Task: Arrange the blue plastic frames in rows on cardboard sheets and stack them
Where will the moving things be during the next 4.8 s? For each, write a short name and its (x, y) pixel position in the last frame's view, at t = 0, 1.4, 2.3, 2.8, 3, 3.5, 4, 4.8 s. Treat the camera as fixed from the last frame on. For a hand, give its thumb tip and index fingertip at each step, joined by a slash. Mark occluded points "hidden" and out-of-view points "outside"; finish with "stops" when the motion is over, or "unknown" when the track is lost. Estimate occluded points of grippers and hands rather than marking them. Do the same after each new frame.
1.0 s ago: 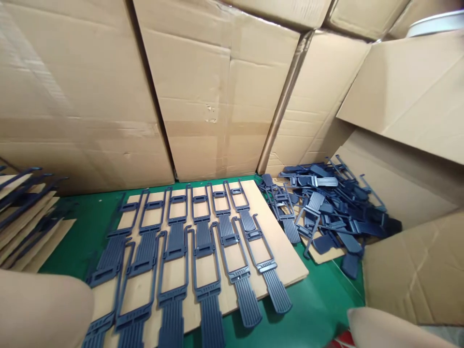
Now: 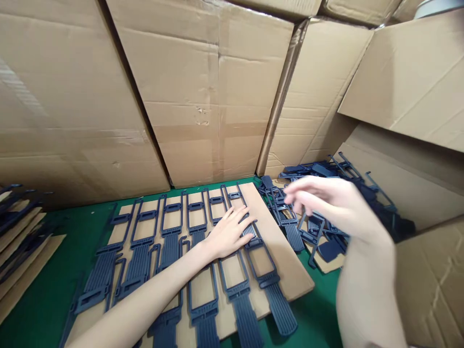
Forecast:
blue plastic frame: (287, 222) (264, 209) (257, 206) (257, 214) stops
blue plastic frame: hidden hidden hidden (280, 208) (281, 207) (257, 196) (256, 226) (251, 238)
left hand: (252, 235)/(256, 220) (245, 232)/(254, 222) (245, 231)/(254, 221) (245, 231)/(254, 221) (246, 231)/(254, 221) (255, 224)/(255, 204) (252, 220)/(243, 242) (253, 220)/(251, 241)

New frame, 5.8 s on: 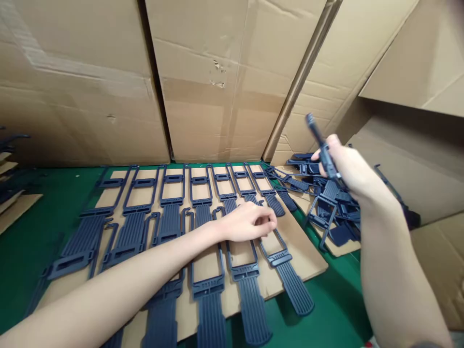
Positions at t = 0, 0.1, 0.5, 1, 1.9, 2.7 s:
blue plastic frame: (328, 162) (337, 177) (355, 260) (309, 254) (316, 253) (313, 256)
left hand: (277, 229)/(275, 232) (276, 241)/(276, 240) (267, 243)/(270, 246) (268, 242)/(270, 246) (268, 243)/(284, 241) (267, 242)/(282, 241)
right hand: (331, 140)/(316, 164) (322, 167)/(311, 185) (349, 239)/(335, 245) (313, 243)/(313, 241) (329, 239)/(321, 238) (324, 242)/(314, 243)

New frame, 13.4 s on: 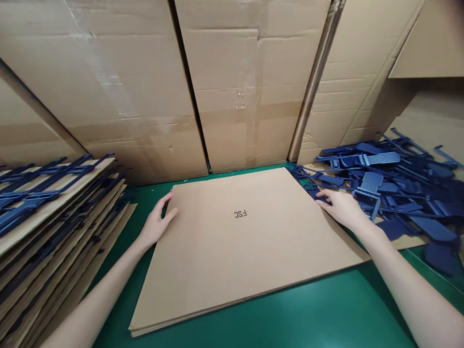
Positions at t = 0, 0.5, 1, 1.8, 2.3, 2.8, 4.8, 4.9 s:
blue plastic frame: (312, 188) (314, 187) (334, 180) (228, 218) (177, 212) (178, 213) stops
left hand: (177, 208)/(174, 195) (169, 210)/(173, 203) (167, 211)/(173, 207) (167, 213)/(173, 205) (170, 211)/(173, 202) stops
right hand: (319, 201)/(317, 197) (324, 197)/(325, 193) (365, 179)/(370, 185) (245, 257)/(236, 244) (182, 236)/(181, 230) (187, 236)/(180, 234) unknown

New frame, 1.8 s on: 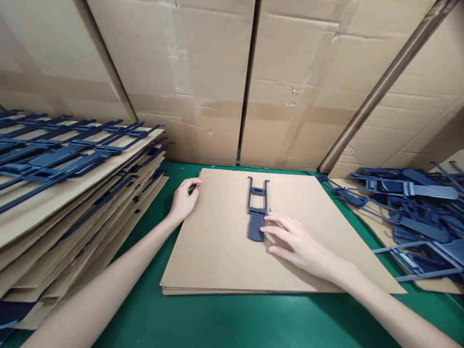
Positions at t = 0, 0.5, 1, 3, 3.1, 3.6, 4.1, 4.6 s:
blue plastic frame: (257, 208) (208, 191) stops
blue plastic frame: hidden hidden hidden hidden (279, 171) (254, 193) (261, 205) (239, 236)
right hand: (271, 248)/(261, 234) (211, 213)/(209, 208) (215, 215)/(209, 211) unknown

